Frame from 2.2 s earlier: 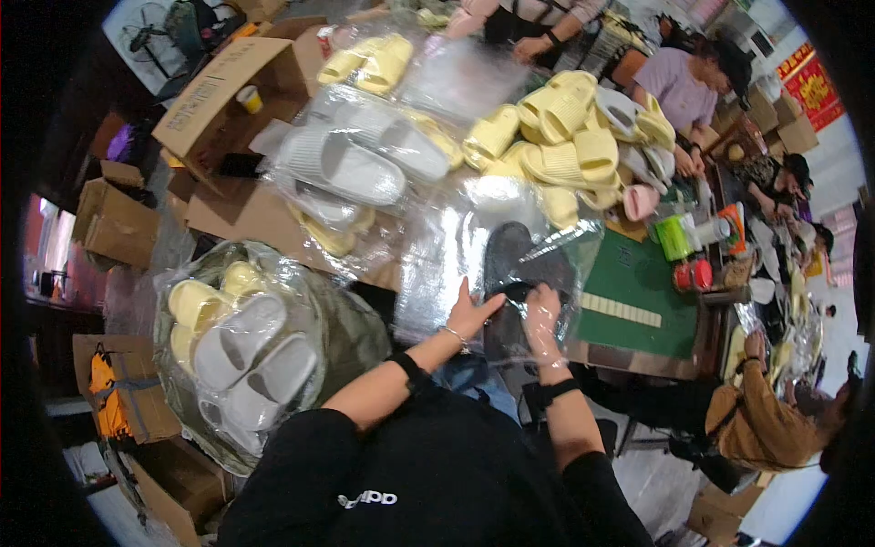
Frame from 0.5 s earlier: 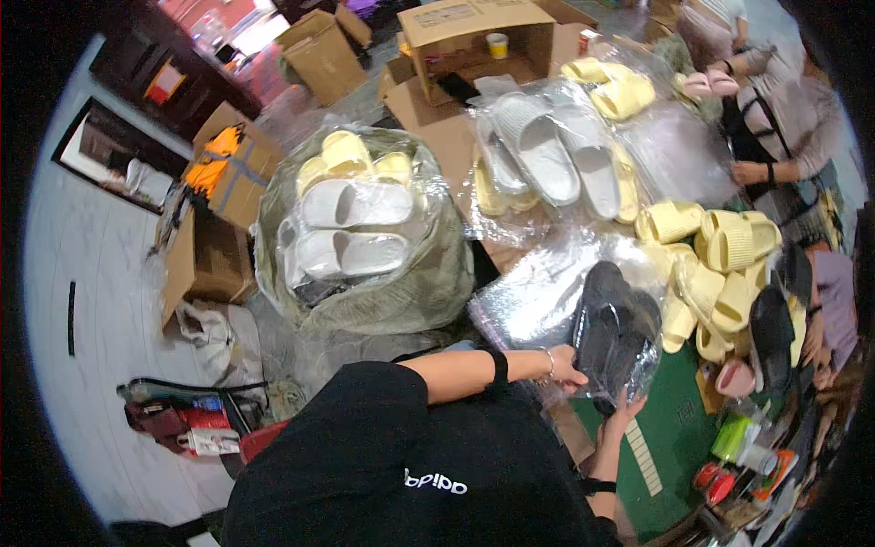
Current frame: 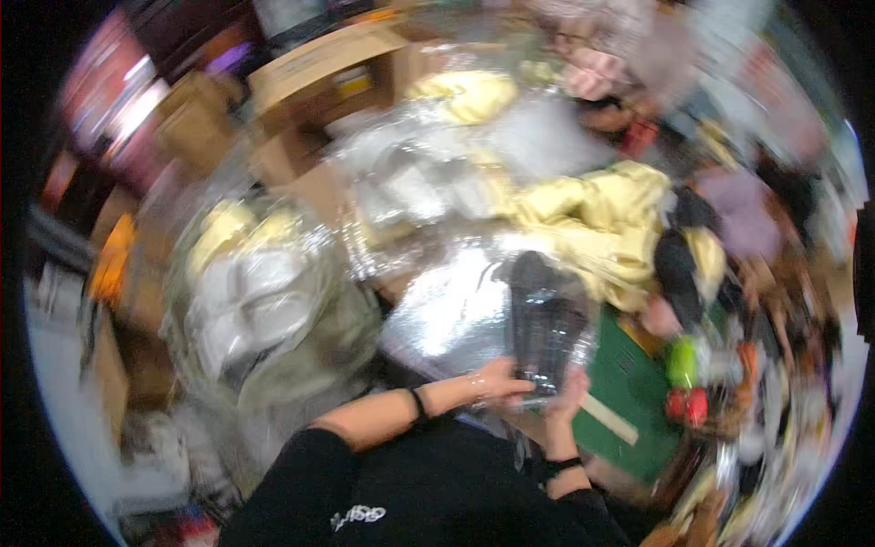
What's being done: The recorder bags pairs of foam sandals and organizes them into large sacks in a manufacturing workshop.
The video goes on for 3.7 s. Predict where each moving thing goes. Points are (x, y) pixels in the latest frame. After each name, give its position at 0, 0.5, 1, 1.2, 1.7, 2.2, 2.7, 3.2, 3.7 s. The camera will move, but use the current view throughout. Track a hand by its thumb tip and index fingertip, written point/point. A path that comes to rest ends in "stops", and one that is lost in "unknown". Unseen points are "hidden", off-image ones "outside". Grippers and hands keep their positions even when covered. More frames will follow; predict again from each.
bagged pair of black sandals: (547, 325) (571, 325) (344, 239) (252, 254) (262, 276) (252, 302) (266, 313) stops
bagged pair of light grey sandals: (417, 181) (417, 181) (417, 181) (417, 181) (417, 181) (417, 181) (417, 181) (399, 154) (254, 154)
large green woven sack of sandals: (271, 304) (271, 304) (271, 304) (271, 304) (271, 304) (243, 304) (246, 306) (244, 313) (257, 307)
left hand: (532, 389)/(519, 389) (516, 418)/(522, 403) (379, 358)/(376, 365) (310, 333)/(312, 340) (292, 340)/(290, 343) (311, 385)/(310, 380) (319, 375)/(311, 367) (281, 377)/(275, 373) (213, 382)/(201, 369)
right hand: (575, 372)/(576, 364) (594, 400)/(592, 398) (433, 273)/(433, 268) (320, 237)/(321, 238) (329, 272)/(338, 262) (288, 324)/(259, 290) (449, 198)/(486, 187) (432, 171)/(443, 178) (327, 144)/(328, 139)

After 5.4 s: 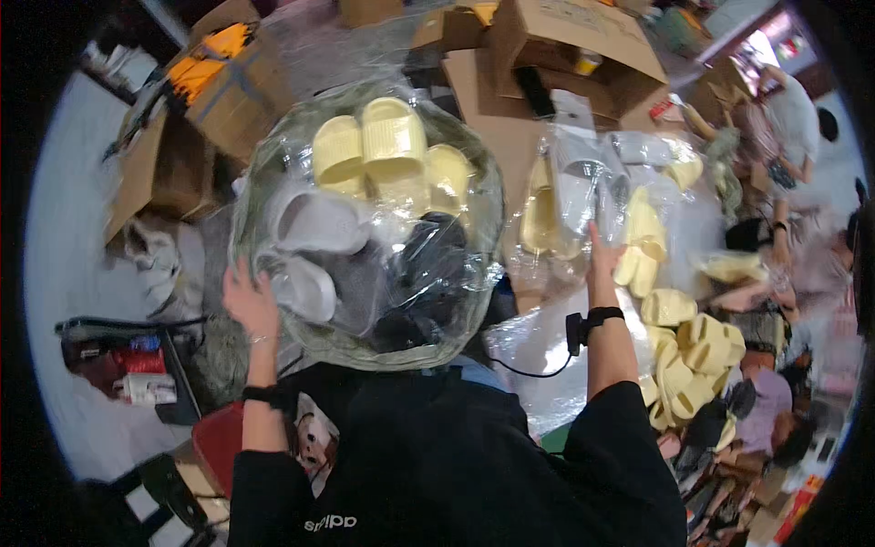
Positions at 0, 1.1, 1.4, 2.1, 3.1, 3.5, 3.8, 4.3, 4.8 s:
bagged pair of light grey sandals: (588, 178) (533, 180) (345, 231) (289, 277) (315, 263) (314, 275) stops
bagged pair of yellow sandals: (640, 243) (640, 243) (640, 243) (640, 243) (640, 243) (640, 243) (634, 232) (674, 236) (327, 201)
large green woven sack of sandals: (366, 230) (360, 234) (362, 239) (356, 247) (352, 236) (373, 233) (363, 234) (357, 243) (360, 245)
left hand: (260, 277)/(241, 258) (308, 307)/(274, 293) (295, 324)/(293, 323) (310, 344)/(308, 344) (288, 334)/(288, 336) (293, 323)/(288, 324) (282, 330)/(276, 332) (296, 335)/(289, 338) (275, 342)/(257, 341)
right hand: (589, 227)/(625, 247) (677, 215)/(687, 171) (420, 233)/(428, 198) (329, 311)/(310, 239) (339, 344)/(323, 336) (606, 252)/(630, 243) (634, 294)/(633, 306) (720, 203)/(720, 188) (501, 135)/(487, 132)

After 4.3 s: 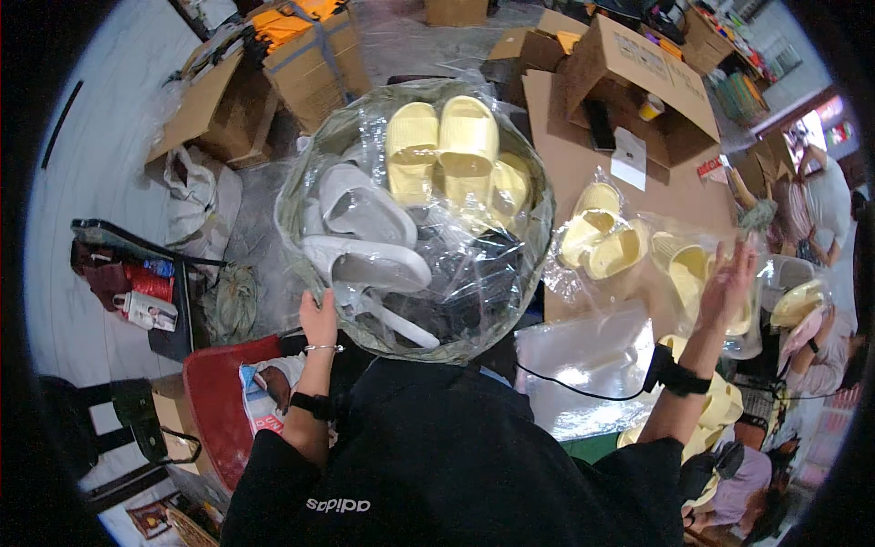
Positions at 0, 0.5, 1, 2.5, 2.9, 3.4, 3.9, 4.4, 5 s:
bagged pair of yellow sandals: (700, 280) (416, 166) (408, 181) (354, 164) stops
bagged pair of yellow sandals: (602, 235) (602, 235) (609, 230) (427, 200) (408, 193) (374, 183) (371, 218) (362, 127) (362, 127)
large green woven sack of sandals: (413, 222) (415, 225) (415, 225) (403, 234) (415, 224) (388, 231) (354, 243) (340, 251) (405, 234)
left hand: (328, 292)/(319, 295) (306, 293)/(287, 288) (426, 206)/(403, 148) (284, 200)/(289, 193) (315, 200)/(296, 193) (300, 194)/(298, 202) (312, 196)/(310, 196) (279, 271)/(254, 261) (346, 295)/(341, 307)
right hand: (745, 253)/(748, 240) (589, 140)/(579, 135) (588, 222)/(574, 223) (523, 168)/(513, 164) (392, 240)/(374, 171) (334, 244)/(328, 204) (341, 284)/(333, 251) (324, 251)/(308, 228) (528, 291)/(541, 298)

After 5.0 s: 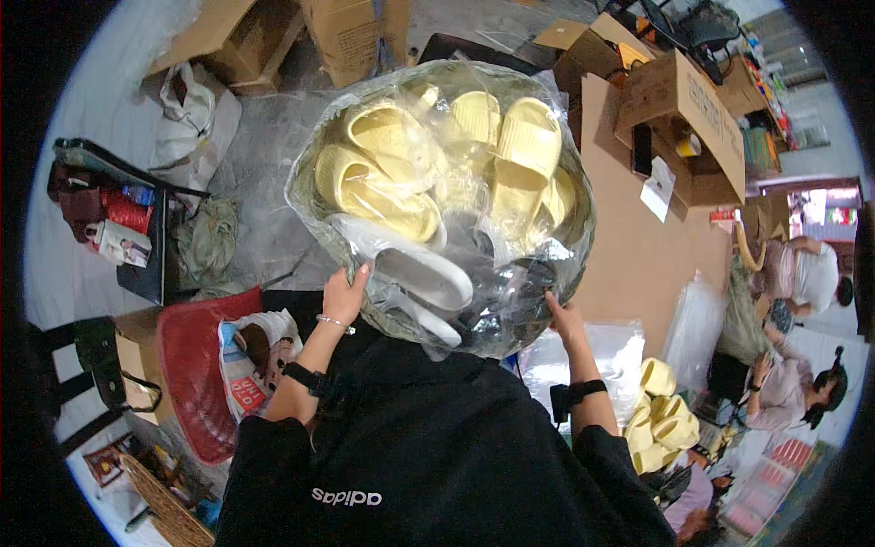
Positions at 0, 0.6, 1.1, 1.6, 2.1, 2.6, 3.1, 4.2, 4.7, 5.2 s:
large green woven sack of sandals: (444, 212) (479, 183) (484, 186) (478, 181) (484, 181) (479, 156) (473, 152) (470, 192) (454, 199) (449, 199)
red-backed chair with black seat: (221, 372) (221, 372) (221, 372) (221, 372) (221, 372) hidden hidden (276, 386) (255, 372) (250, 364)
left hand: (367, 267)/(355, 277) (413, 190)/(387, 184) (419, 199)/(389, 191) (418, 201)/(387, 192) (416, 205)/(393, 199) (419, 199)/(399, 209) (427, 211)/(409, 222) (436, 176)/(410, 181) (461, 190)/(434, 195) (466, 193)/(444, 201)
right hand: (548, 295)/(554, 301) (521, 271)/(557, 215) (513, 276)/(546, 222) unknown

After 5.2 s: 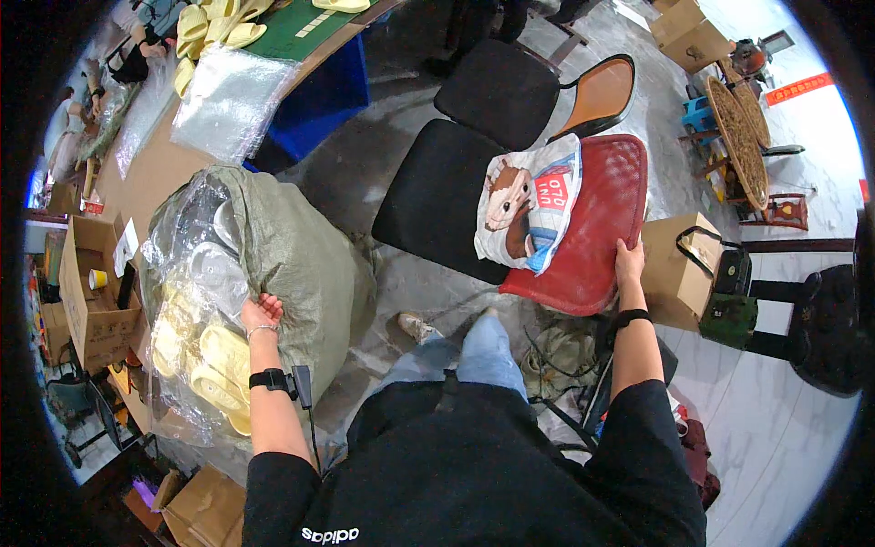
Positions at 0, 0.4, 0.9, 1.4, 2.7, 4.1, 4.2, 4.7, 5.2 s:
large green woven sack of sandals: (257, 294) (250, 294) (257, 305) (264, 299) (254, 255) (384, 374) (401, 380) (440, 340) (486, 292)
red-backed chair with black seat: (526, 216) (519, 212) (475, 178) (426, 141) stops
orange-backed chair with black seat: (536, 98) (536, 98) (536, 98) (536, 98) (537, 73) (535, 66) stops
left hand: (244, 294)/(263, 294) (245, 286)/(266, 289) (243, 282)/(261, 286) (239, 289)/(260, 292) (297, 323)/(272, 355) (497, 453)/(483, 467) (514, 440)/(494, 454) unknown
right hand: (621, 238)/(631, 237) (614, 243)/(618, 229) (544, 211)/(555, 194) (436, 163)/(460, 166) (560, 100)/(558, 105) (621, 247)/(618, 247) (625, 244)/(622, 244) (624, 221)/(622, 222) (660, 182)/(658, 186)

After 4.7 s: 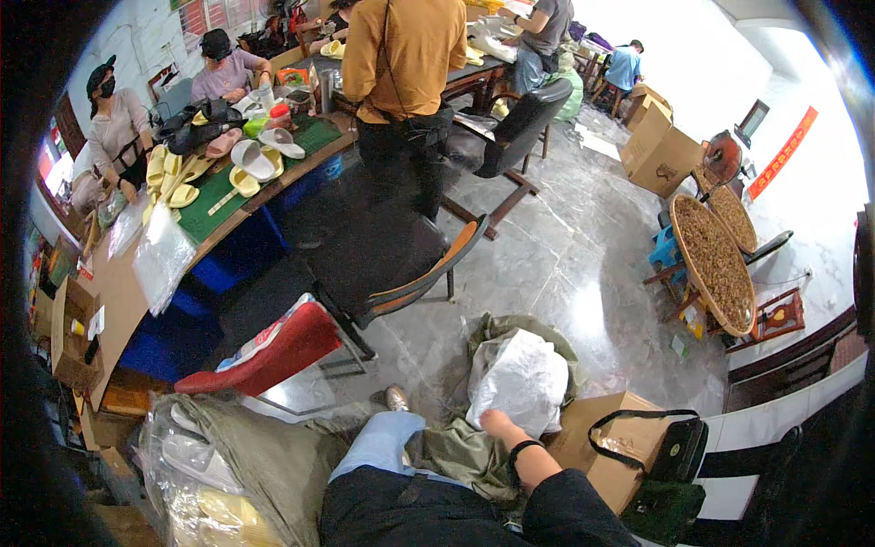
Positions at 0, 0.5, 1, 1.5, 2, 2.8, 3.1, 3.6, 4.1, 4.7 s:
large green woven sack of sandals: (231, 495) (247, 476) (286, 478) (377, 408) (403, 403) (446, 363) (491, 365) (536, 300) (553, 273) (579, 224)
right hand: (473, 422)/(475, 422) (529, 372)/(529, 375) (513, 320)/(515, 324) (557, 292)/(555, 292) (552, 252)/(548, 252) (512, 187)/(512, 190) (532, 178)/(533, 180) (543, 180)/(544, 179) (595, 194)/(596, 197) (629, 208)/(628, 211)

